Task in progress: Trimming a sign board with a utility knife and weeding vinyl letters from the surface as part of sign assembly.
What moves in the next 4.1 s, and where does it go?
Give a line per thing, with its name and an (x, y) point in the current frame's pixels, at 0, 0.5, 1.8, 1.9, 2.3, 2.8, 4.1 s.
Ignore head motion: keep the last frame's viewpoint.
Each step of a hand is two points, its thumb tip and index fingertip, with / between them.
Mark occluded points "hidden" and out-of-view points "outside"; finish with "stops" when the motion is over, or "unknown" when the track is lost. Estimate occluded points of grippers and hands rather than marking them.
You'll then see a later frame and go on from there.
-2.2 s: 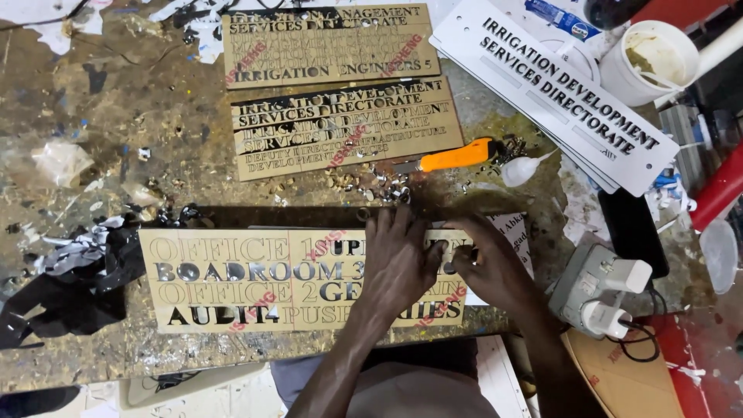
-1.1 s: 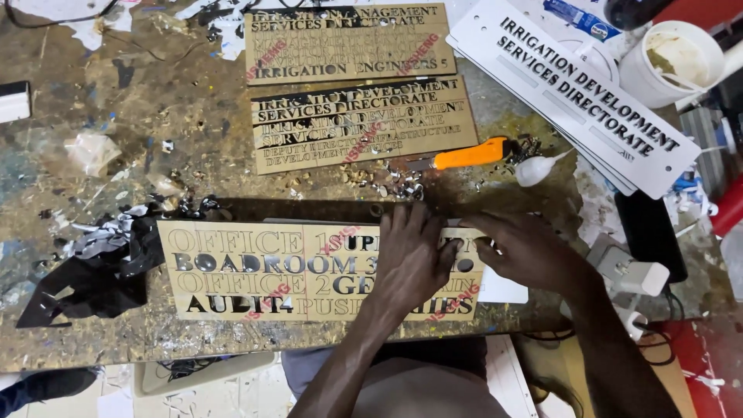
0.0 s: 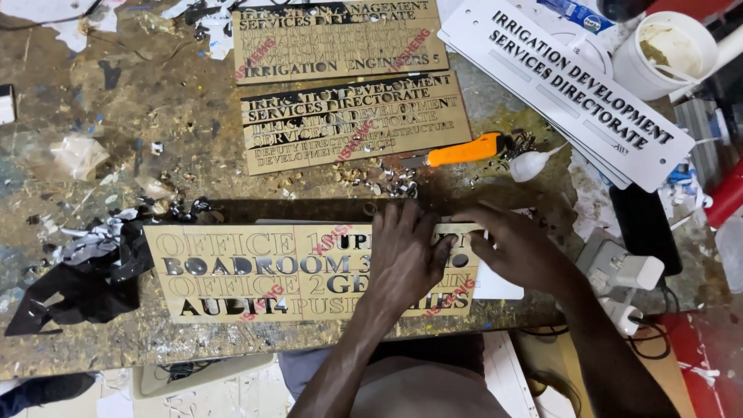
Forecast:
right hand: (471, 237)/(450, 213) (490, 224)/(472, 218) (480, 246)/(474, 238) (482, 241)/(476, 235) (475, 240)/(467, 234) (474, 241)/(463, 229) (486, 244)/(460, 210)

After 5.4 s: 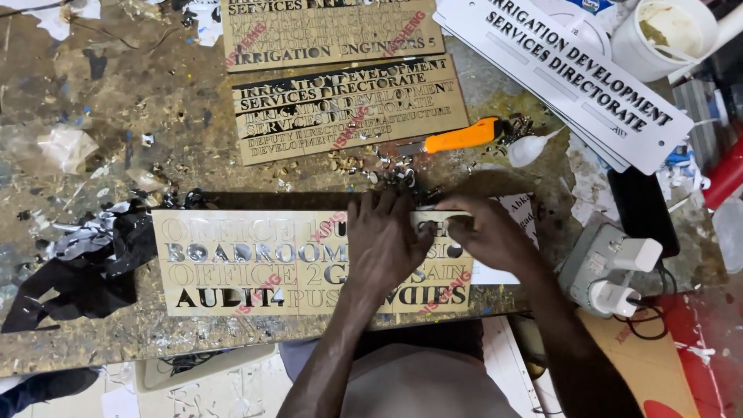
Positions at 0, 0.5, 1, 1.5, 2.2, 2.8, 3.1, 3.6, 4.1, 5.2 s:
left hand: (429, 231)/(409, 214) (433, 233)/(412, 216) (430, 236)/(411, 216) (432, 234)/(415, 214) (444, 230)/(428, 212) (443, 231)/(438, 213) (436, 239)/(435, 210) (441, 231)/(430, 213) (433, 238)/(431, 216) (423, 235)/(425, 210)
right hand: (450, 227)/(433, 213) (453, 220)/(449, 214) (451, 227)/(448, 208) (447, 225)/(439, 201) (468, 206)/(452, 200) (476, 198)/(474, 231) (477, 213)/(455, 219) (462, 224)/(471, 231) (474, 206)/(465, 211) (483, 210)/(477, 226)

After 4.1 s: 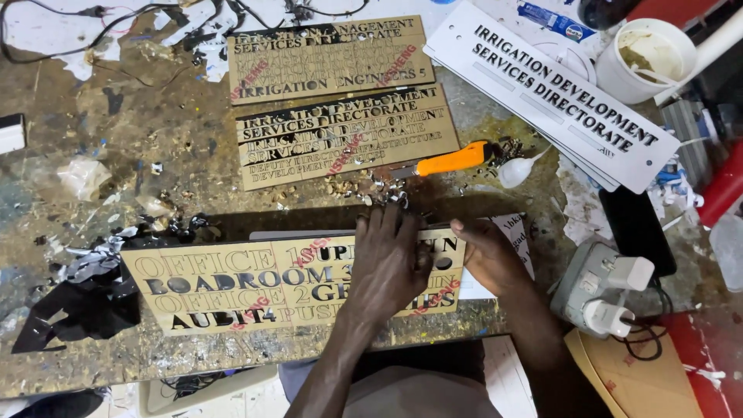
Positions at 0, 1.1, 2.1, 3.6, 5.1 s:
left hand: (419, 255)/(417, 234) (410, 253)/(411, 228) (369, 246)/(359, 227) (379, 263)/(361, 238) (377, 252)/(369, 232)
right hand: (463, 223)/(455, 228) (473, 227)/(468, 243) (394, 239)/(388, 219) (396, 249)/(392, 231) (396, 237)/(382, 219)

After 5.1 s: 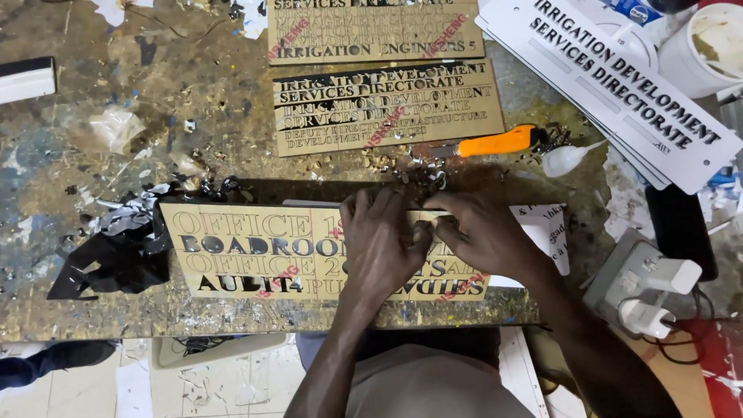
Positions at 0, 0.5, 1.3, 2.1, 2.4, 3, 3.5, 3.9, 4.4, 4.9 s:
left hand: (418, 235)/(410, 213) (422, 228)/(418, 207) (421, 201)/(432, 202) (420, 212)/(430, 196) (420, 210)/(431, 199) (419, 214)/(434, 202) (415, 212)/(437, 210) (404, 212)/(430, 206) (413, 207)/(433, 208) (418, 216)/(435, 203)
right hand: (436, 220)/(423, 201) (439, 231)/(425, 200) (432, 228)/(432, 213) (427, 230)/(434, 220) (428, 228)/(432, 214) (425, 228)/(430, 209) (425, 227)/(427, 212) (425, 228)/(427, 214) (426, 228)/(430, 210) (424, 228)/(434, 205)

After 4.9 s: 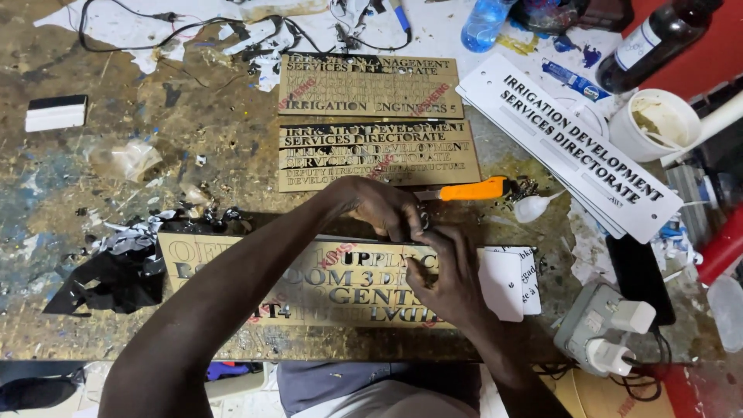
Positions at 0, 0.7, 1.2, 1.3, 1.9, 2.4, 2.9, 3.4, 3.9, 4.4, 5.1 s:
left hand: (404, 248)/(420, 238) (399, 241)/(413, 246) (393, 239)/(409, 240) (392, 241)/(409, 240) (397, 243)/(414, 241) (402, 237)/(415, 233) (399, 224)/(398, 217) (372, 260)/(369, 240) (378, 265)/(370, 239) (369, 265)/(367, 243) (376, 264)/(367, 249)
right hand: (408, 257)/(417, 235) (410, 258)/(417, 236) (407, 260)/(416, 238) (410, 258)/(417, 236) (409, 258)/(416, 234) (410, 258)/(415, 235) (408, 257)/(409, 236) (392, 254)/(387, 243) (393, 257)/(393, 249) (396, 258)/(395, 246) (394, 258)/(385, 245)

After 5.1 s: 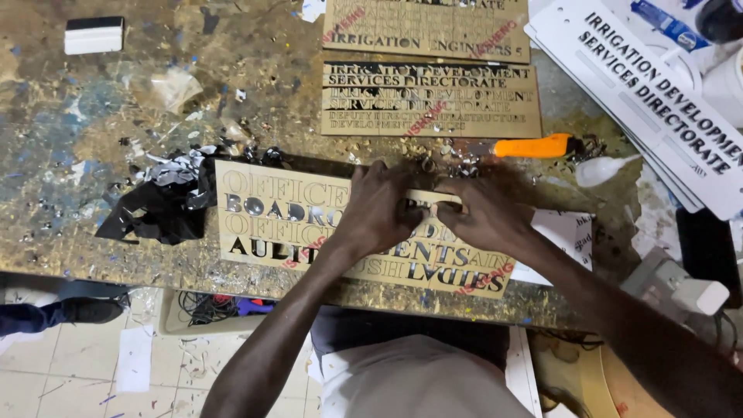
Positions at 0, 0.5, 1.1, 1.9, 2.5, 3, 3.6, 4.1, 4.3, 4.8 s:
left hand: (424, 215)/(415, 199) (419, 219)/(415, 195) (418, 219)/(413, 191) (415, 208)/(417, 192) (419, 215)/(416, 197) (417, 217)/(418, 191) (409, 232)/(419, 201) (387, 217)/(415, 182) (392, 203)/(423, 172) (373, 206)/(370, 187)
right hand: (440, 212)/(429, 198) (439, 209)/(427, 186) (440, 217)/(426, 196) (437, 201)/(420, 183) (425, 204)/(414, 193) (421, 191)/(411, 189) (417, 198)/(439, 199) (446, 175)/(429, 181) (428, 205)/(413, 194) (423, 197)/(405, 183)

